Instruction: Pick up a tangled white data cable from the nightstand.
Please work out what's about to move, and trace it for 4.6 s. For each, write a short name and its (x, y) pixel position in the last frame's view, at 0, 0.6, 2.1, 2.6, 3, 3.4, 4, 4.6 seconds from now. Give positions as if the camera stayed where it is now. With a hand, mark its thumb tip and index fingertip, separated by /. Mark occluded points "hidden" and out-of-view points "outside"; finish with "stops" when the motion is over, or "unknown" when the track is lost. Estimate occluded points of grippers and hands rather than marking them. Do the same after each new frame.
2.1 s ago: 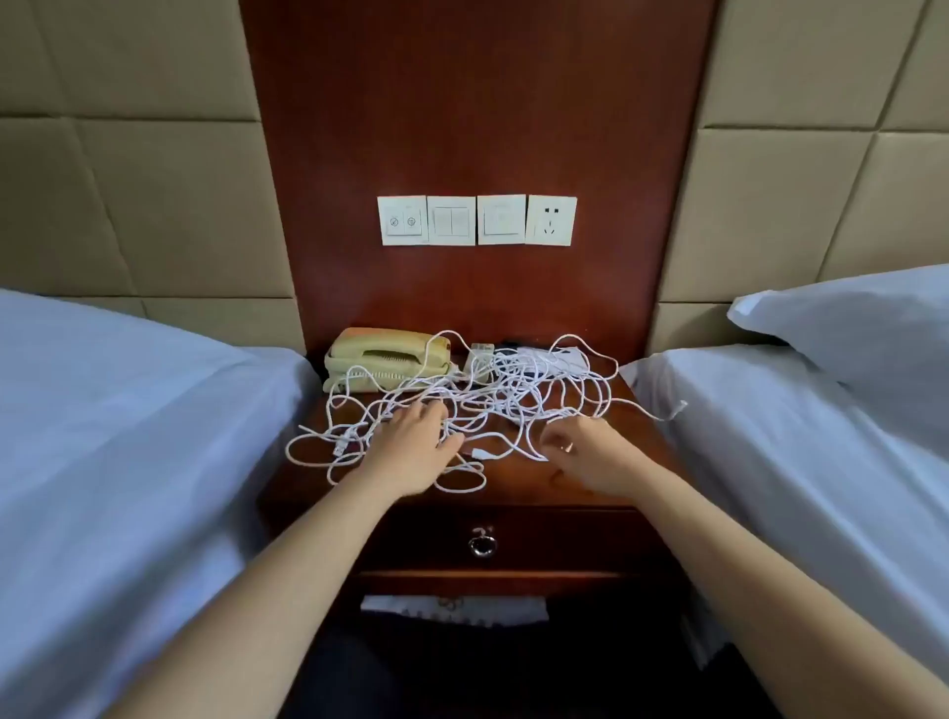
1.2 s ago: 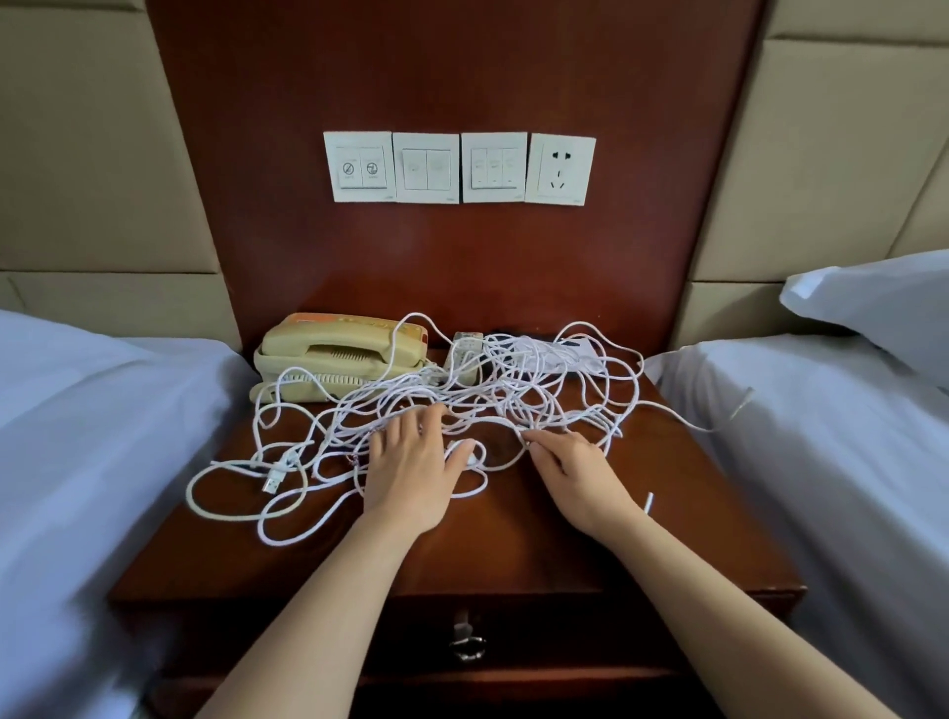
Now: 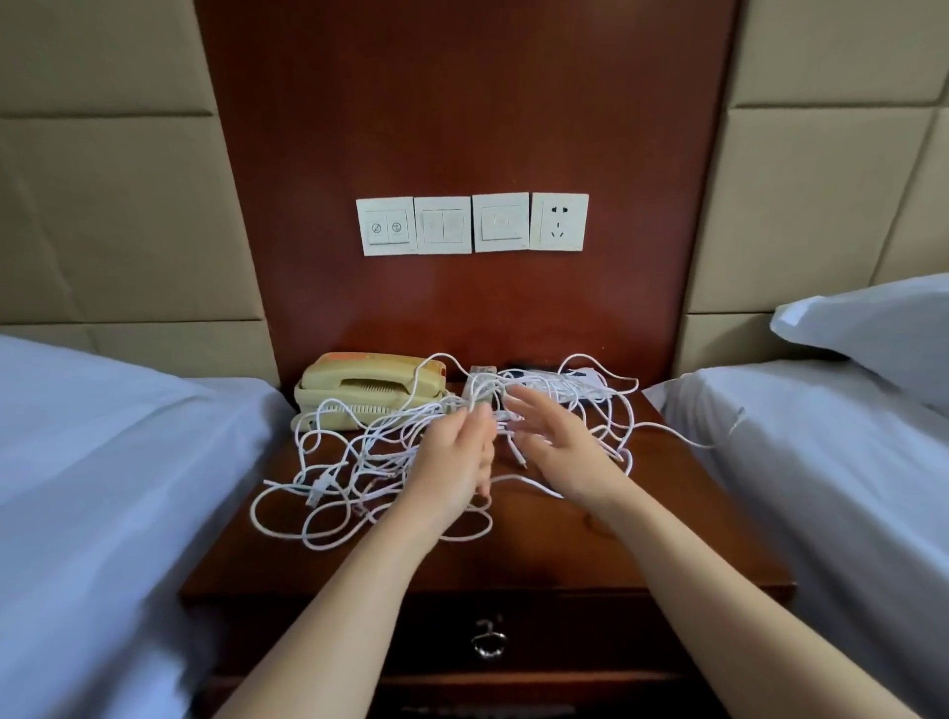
tangled white data cables: (460, 437) (441, 439) (450, 449) (433, 450) (432, 469) (451, 468) (451, 450) (449, 449)
left hand: (483, 400)/(484, 443) (281, 415)/(270, 439) (313, 412)/(324, 431) (322, 445)/(343, 450) (454, 429)/(461, 434) (449, 406)/(468, 433) (369, 413)/(387, 418) (343, 418)/(345, 398)
right hand: (519, 433)/(502, 384) (506, 423)/(509, 430) (539, 442)/(549, 464) (503, 407)/(534, 435) (466, 372)/(461, 411) (461, 425)/(462, 430) (523, 446)/(516, 428) (555, 452)/(533, 408)

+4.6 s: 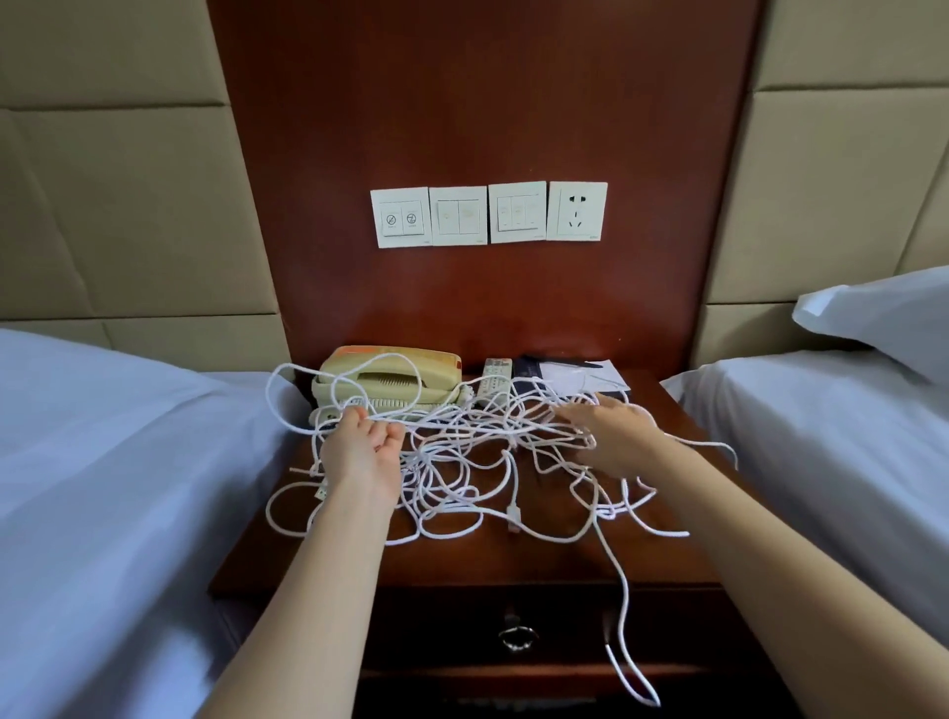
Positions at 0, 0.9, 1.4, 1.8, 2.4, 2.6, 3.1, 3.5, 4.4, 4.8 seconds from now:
tangled white data cables: (472, 445) (453, 437) (454, 447) (453, 456) (490, 448) (492, 440) (498, 441) (497, 454) (487, 432) (486, 423)
left hand: (366, 414)/(368, 394) (325, 408)/(309, 411) (396, 400)/(392, 413) (537, 410)/(520, 440) (438, 405)/(461, 420) (421, 399)/(442, 415) (466, 396)/(482, 423) (485, 387)/(497, 417) (424, 351)/(436, 371) (444, 308)/(456, 323)
right hand: (578, 447)/(554, 403) (543, 444)/(532, 405) (527, 423)/(525, 431) (530, 424)/(526, 433) (556, 486)/(557, 422) (584, 460)/(578, 418) (603, 409)/(605, 435) (533, 428)/(537, 441) (557, 363)/(562, 375) (554, 307)/(558, 324)

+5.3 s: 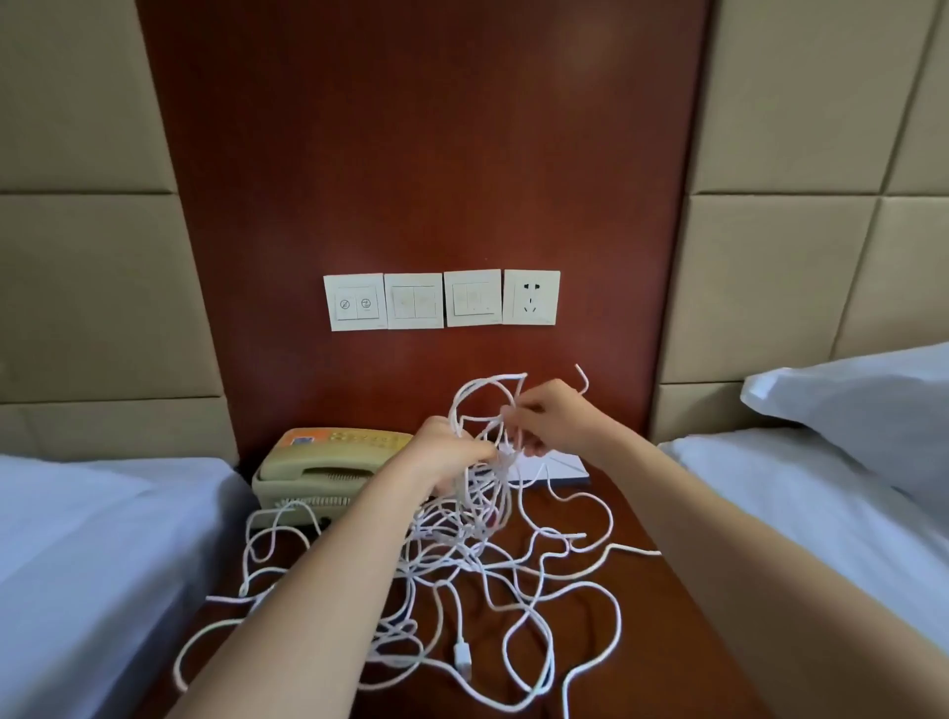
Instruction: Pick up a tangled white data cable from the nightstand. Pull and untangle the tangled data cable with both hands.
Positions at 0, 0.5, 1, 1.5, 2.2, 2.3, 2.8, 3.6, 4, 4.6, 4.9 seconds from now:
tangled white data cables: (460, 526) (450, 538) (457, 524) (445, 548) (426, 553) (426, 549) (433, 553) (431, 550) (422, 559) (438, 558) (438, 556)
left hand: (496, 455)/(478, 457) (428, 418)/(389, 438) (460, 305)/(466, 345) (355, 371)/(363, 379) (366, 414)/(357, 420) (398, 402)/(395, 417) (436, 397)/(443, 412) (351, 373)/(361, 377) (279, 383)/(293, 393) (441, 429)/(422, 458) (410, 417)/(413, 442)
right hand: (504, 406)/(514, 437) (534, 347)/(543, 374) (455, 318)/(461, 347) (518, 407)/(553, 429) (472, 397)/(489, 443) (451, 405)/(465, 453) (427, 412)/(455, 445) (483, 443)/(493, 446) (486, 460)/(496, 461) (444, 460)/(434, 472) (446, 463)/(449, 477)

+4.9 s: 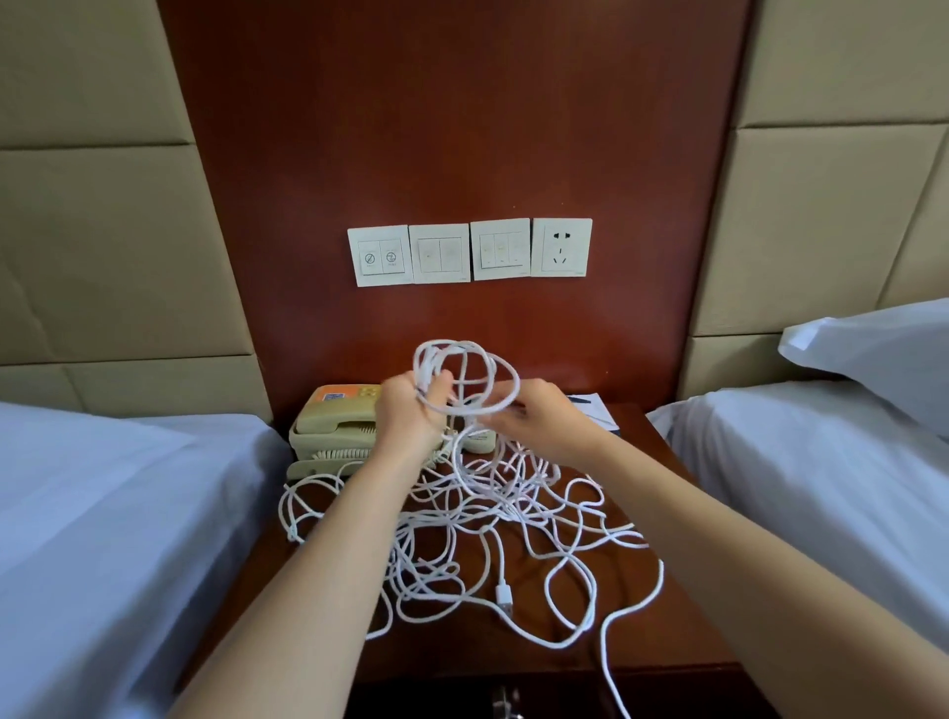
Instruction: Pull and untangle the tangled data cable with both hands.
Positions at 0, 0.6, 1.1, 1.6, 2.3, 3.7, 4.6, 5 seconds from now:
tangled white data cables: (477, 501) (466, 511) (498, 535) (494, 530) (462, 499) (507, 552) (486, 541) (472, 553)
left hand: (445, 367)/(449, 391) (419, 416)/(414, 430) (475, 524)/(474, 547) (455, 503)/(455, 526) (422, 457)/(421, 475) (496, 498)/(472, 557) (436, 459)/(463, 490) (560, 538)/(576, 590)
right hand: (482, 412)/(486, 426) (546, 427)/(544, 409) (590, 642)/(614, 628) (589, 500)/(587, 533) (539, 441)/(540, 453) (571, 464)/(584, 510) (503, 583)/(526, 637) (544, 505)/(577, 541)

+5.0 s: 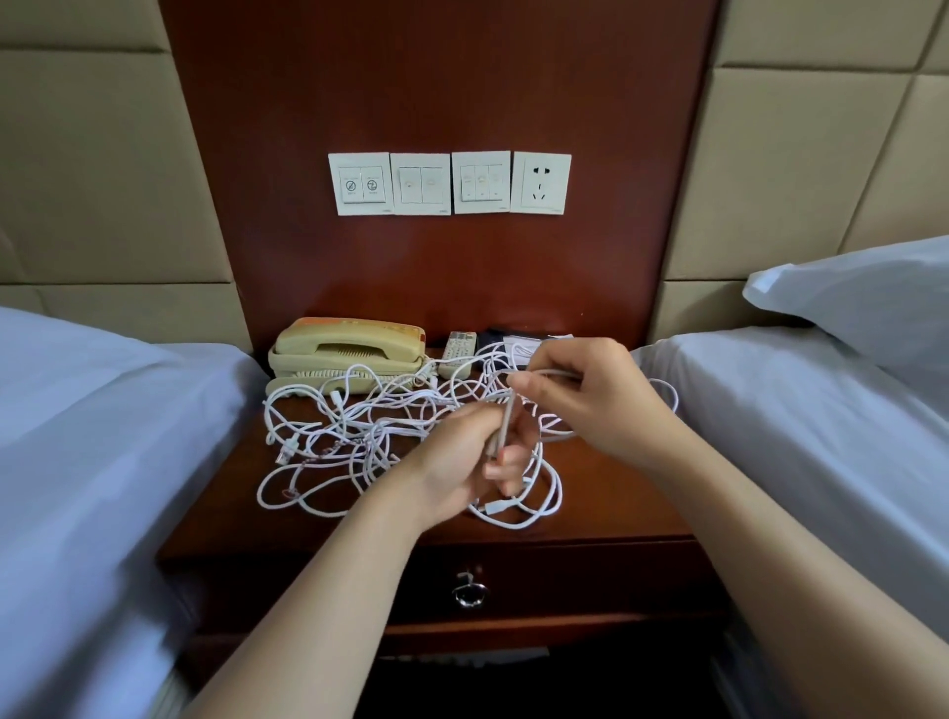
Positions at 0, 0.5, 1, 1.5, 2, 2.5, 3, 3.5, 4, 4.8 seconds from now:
tangled white data cables: (437, 415) (431, 417) (453, 414) (449, 419) (454, 420) (472, 415) (473, 415) (468, 417) (453, 417) (435, 423)
left hand: (520, 412)/(530, 445) (488, 361)/(482, 406) (374, 351)/(384, 374) (440, 368)/(468, 409) (527, 371)/(524, 442) (467, 357)/(457, 408) (429, 350)/(437, 387) (432, 362)/(458, 388) (431, 367)/(456, 409) (514, 401)/(486, 466)
right hand: (505, 372)/(532, 397) (512, 381)/(548, 422) (519, 409)/(574, 428) (472, 433)/(499, 455) (524, 369)/(556, 405) (560, 360)/(605, 396) (514, 428)/(565, 452) (477, 465)/(512, 474) (457, 447)/(475, 463) (487, 394)/(530, 430)

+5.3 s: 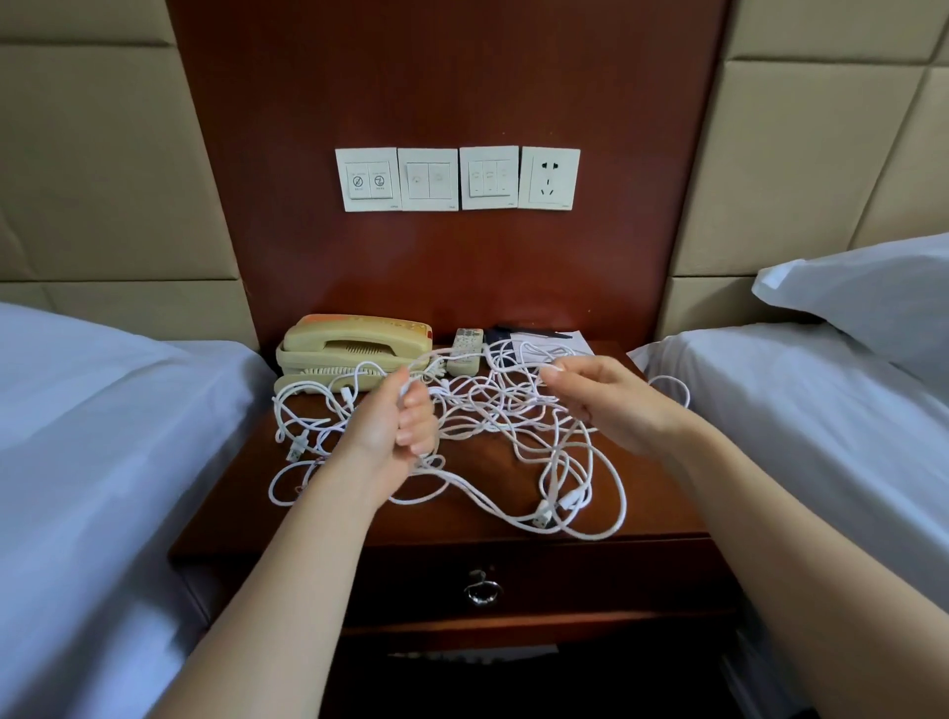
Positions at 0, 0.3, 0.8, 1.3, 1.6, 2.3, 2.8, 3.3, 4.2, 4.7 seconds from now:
tangled white data cables: (467, 412) (466, 412) (458, 413) (462, 413) (469, 413) (487, 415) (491, 423) (490, 427) (476, 425) (478, 420)
left hand: (409, 364)/(406, 403) (395, 363)/(388, 397) (443, 363)/(448, 413) (426, 384)/(428, 436) (448, 398)/(448, 449) (527, 398)/(525, 446) (521, 366)/(531, 400) (475, 356)/(502, 379) (577, 380)/(587, 453) (566, 388)/(540, 435)
right hand: (534, 367)/(575, 398) (552, 353)/(588, 390) (485, 424)/(468, 352) (535, 345)/(518, 363) (581, 404)/(581, 424) (657, 386)/(640, 384) (635, 438)/(637, 451) (548, 495)/(572, 509) (564, 404)/(605, 432) (635, 377)/(681, 401)

